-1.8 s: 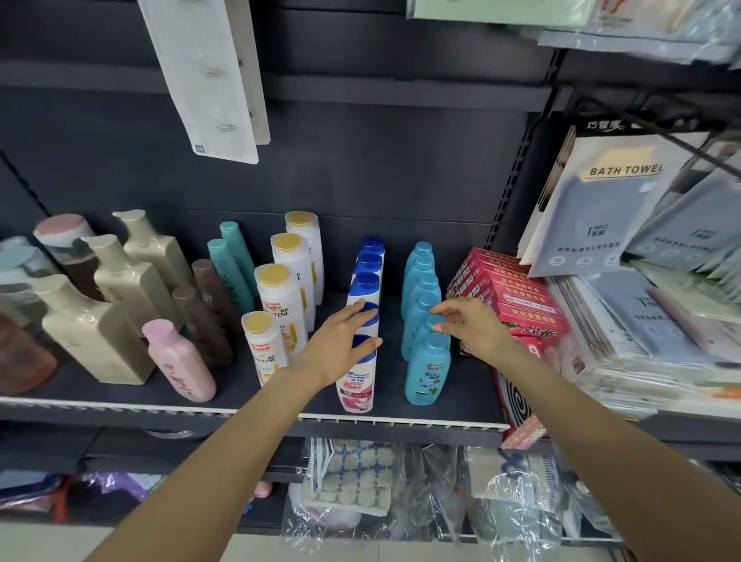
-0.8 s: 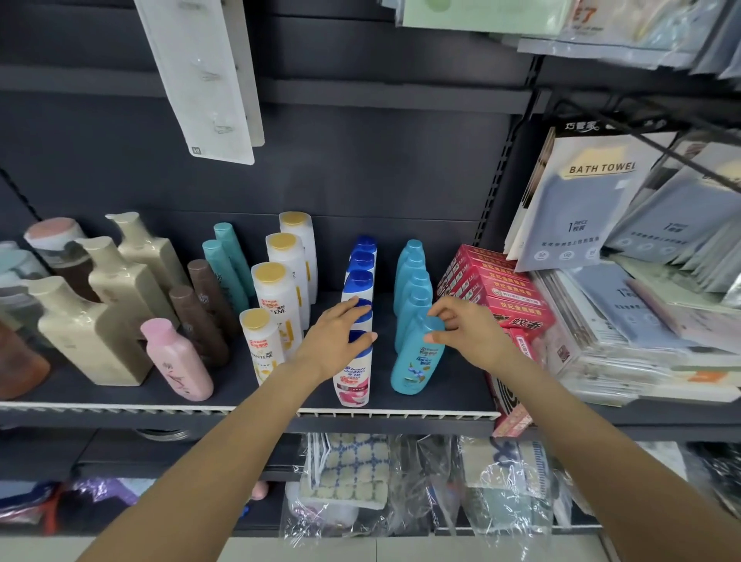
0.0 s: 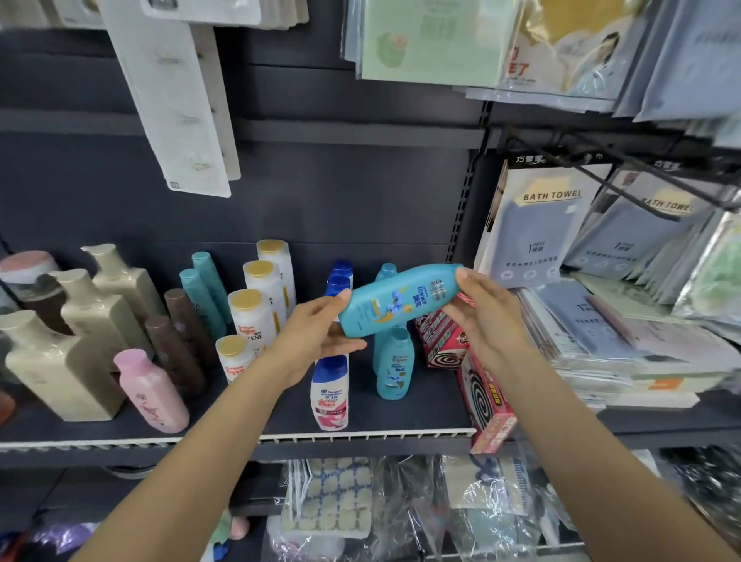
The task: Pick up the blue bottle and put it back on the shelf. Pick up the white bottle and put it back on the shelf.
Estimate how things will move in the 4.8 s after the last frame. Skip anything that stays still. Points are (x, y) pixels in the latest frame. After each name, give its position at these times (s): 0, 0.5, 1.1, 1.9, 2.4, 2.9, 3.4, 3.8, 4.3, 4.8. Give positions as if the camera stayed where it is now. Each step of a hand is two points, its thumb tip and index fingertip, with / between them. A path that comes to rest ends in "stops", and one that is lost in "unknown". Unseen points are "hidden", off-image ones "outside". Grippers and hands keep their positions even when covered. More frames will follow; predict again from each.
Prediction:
teal blue shampoo bottle: (399, 299) (393, 301) (387, 298) (393, 335) (394, 379) (393, 388) (375, 399) stops
white shampoo bottle with blue cap: (330, 395) (330, 395) (330, 395) (330, 395) (330, 395) (330, 395) (330, 395) (326, 396) (300, 352) (299, 318)
left hand: (351, 293)/(360, 306) (360, 332)/(361, 283) (354, 327)/(348, 289) (329, 342)/(333, 333) (327, 357)/(336, 343) (327, 356)/(336, 341) (258, 362)/(255, 335) (241, 366)/(243, 329) (258, 338)/(264, 312) (242, 314)/(266, 328)
right hand: (454, 275)/(447, 272) (444, 295)/(438, 289) (442, 283)/(433, 276) (412, 307)/(417, 278) (399, 363)/(392, 338) (404, 372)/(395, 346) (321, 369)/(321, 336) (318, 379)/(319, 351) (312, 319)/(322, 299) (342, 295)/(340, 276)

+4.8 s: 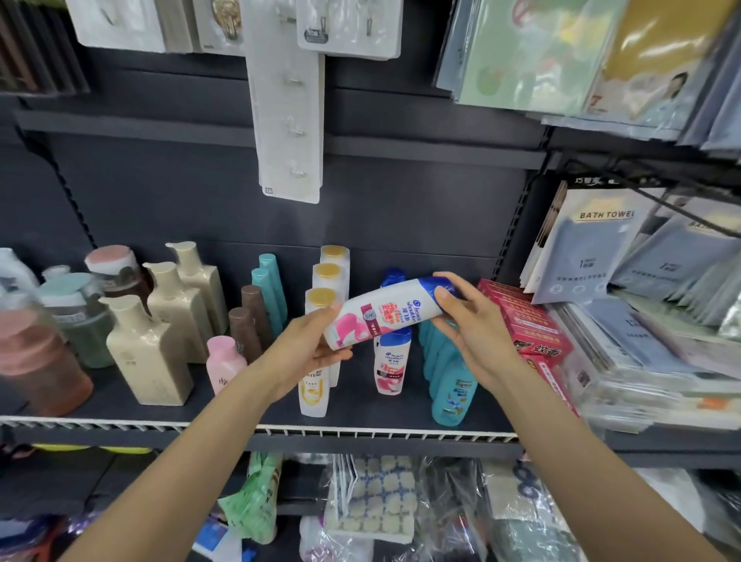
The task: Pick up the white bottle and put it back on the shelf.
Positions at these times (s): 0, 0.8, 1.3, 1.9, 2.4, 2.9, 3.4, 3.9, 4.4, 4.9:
white shampoo bottle with blue cap: (388, 312) (383, 311) (382, 306) (389, 312) (399, 369) (394, 390) stops
white shampoo bottle with blue cap: (391, 363) (391, 363) (391, 363) (391, 363) (391, 363) (391, 363) (391, 363) (391, 344) (392, 305) (386, 275)
left hand: (341, 305)/(355, 321) (339, 342)/(342, 297) (344, 325)/(346, 298) (334, 310)/(344, 326) (329, 352)/(329, 323) (323, 357)/(327, 324) (326, 327)/(330, 306) (330, 322)/(333, 288) (333, 307)/(334, 284) (341, 276)/(356, 297)
right hand: (435, 292)/(432, 275) (435, 309)/(433, 280) (442, 289)/(430, 286) (427, 287)/(430, 285) (399, 348)/(402, 326) (395, 371)/(398, 351) (399, 328)/(405, 311) (393, 336)/(395, 315) (406, 280)/(408, 266) (436, 248)/(433, 240)

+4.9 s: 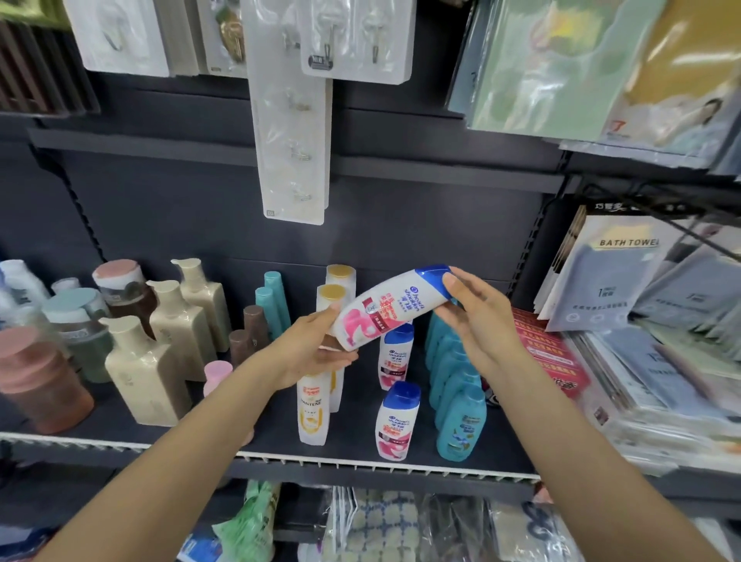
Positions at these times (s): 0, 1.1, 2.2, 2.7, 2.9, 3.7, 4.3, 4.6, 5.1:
white shampoo bottle with blue cap: (390, 307) (391, 303) (383, 302) (400, 333) (398, 350) (393, 373) stops
white shampoo bottle with blue cap: (395, 357) (395, 357) (395, 357) (395, 357) (395, 357) (395, 357) (395, 357) (395, 357) (377, 310)
left hand: (343, 305)/(358, 326) (347, 336)/(347, 291) (343, 314)/(346, 303) (323, 347)/(328, 317) (324, 354)/(330, 320) (324, 352)/(333, 318) (326, 338)/(335, 312) stops
right hand: (444, 280)/(441, 270) (443, 289)/(433, 272) (440, 280)/(431, 281) (411, 307)/(415, 296) (400, 335)/(403, 317) (399, 369)/(398, 349) (396, 365)/(396, 346) (402, 331)/(406, 311) (394, 331)/(402, 322)

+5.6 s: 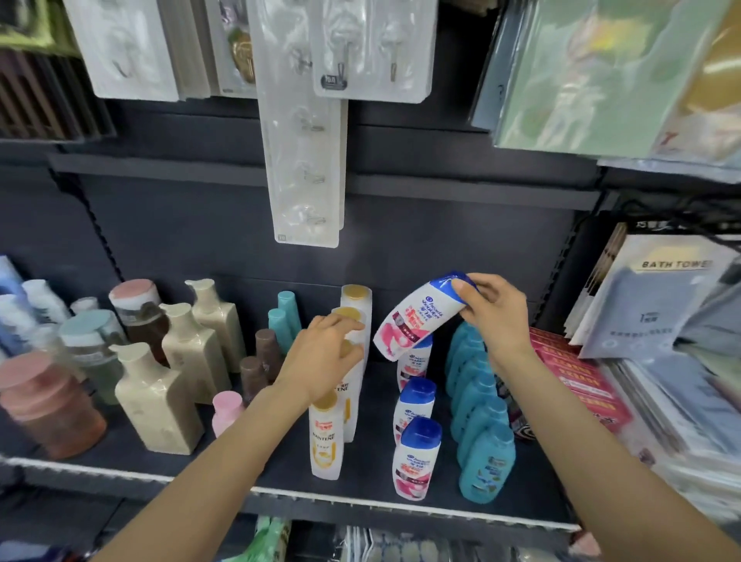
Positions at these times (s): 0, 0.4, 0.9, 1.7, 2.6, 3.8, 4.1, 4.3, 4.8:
white shampoo bottle with blue cap: (420, 316) (439, 325) (439, 360) (437, 371) (438, 341) (415, 350) (411, 363) (413, 367) (417, 370)
left hand: (360, 340)/(363, 317) (368, 311)/(383, 324) (381, 355)/(376, 299) (380, 367)/(377, 321) (381, 357)/(376, 310) (358, 340)/(360, 315) stops
right hand: (455, 281)/(461, 278) (487, 281)/(477, 280) (487, 300)/(474, 283) (485, 301)/(472, 301) (487, 300)/(483, 310) (415, 343)/(418, 326) (410, 355)/(415, 338) (412, 363)/(417, 346) (424, 326)/(429, 320)

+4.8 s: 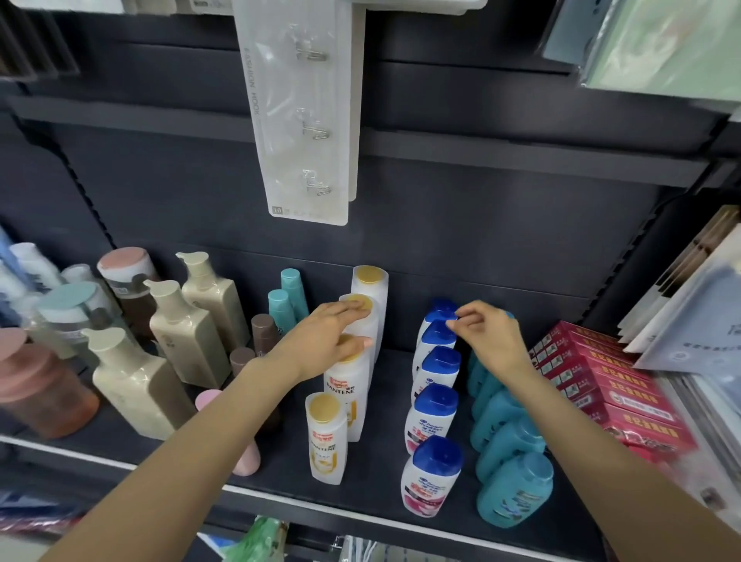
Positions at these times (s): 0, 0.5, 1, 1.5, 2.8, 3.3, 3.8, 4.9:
white shampoo bottle with blue cap: (434, 341) (433, 342) (431, 308) (458, 275) (469, 267) (456, 254) (444, 271) (435, 333)
left hand: (368, 338)/(370, 301) (370, 336)/(370, 300) (373, 331)/(371, 302) (411, 275)/(415, 292) (421, 310)/(438, 245) (403, 266)/(409, 245) (387, 264)/(397, 301) (363, 329)/(370, 297)
right hand: (447, 323)/(454, 316) (428, 338)/(437, 317) (436, 280)/(444, 267) (537, 246)/(526, 246) (557, 264)/(544, 230) (549, 257)/(526, 237) (522, 251)/(508, 248) (438, 322)/(440, 304)

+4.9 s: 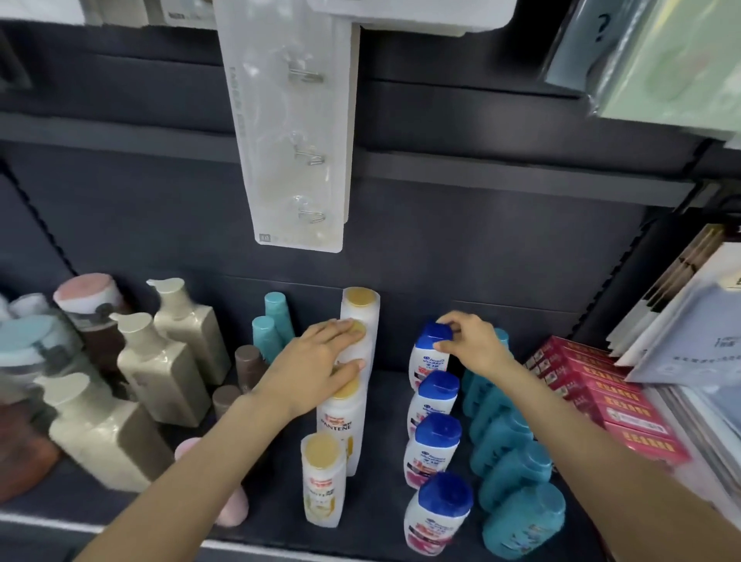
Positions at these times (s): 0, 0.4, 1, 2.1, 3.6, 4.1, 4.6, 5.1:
white shampoo bottle with blue cap: (431, 345) (431, 345) (431, 345) (427, 327) (462, 288) (468, 284) (474, 287) (476, 294)
left hand: (362, 362)/(365, 323) (362, 358)/(365, 322) (363, 359)/(364, 322) (362, 360)/(364, 323) (411, 333)/(414, 265) (403, 326)/(411, 268) (405, 326)/(400, 259) (396, 293)/(412, 318)
right hand: (434, 345)/(435, 326) (435, 362)/(436, 340) (438, 364)/(441, 341) (435, 308)/(441, 294) (533, 287)/(515, 267) (539, 288)/(523, 256) (566, 297)/(545, 259) (572, 280)/(539, 245)

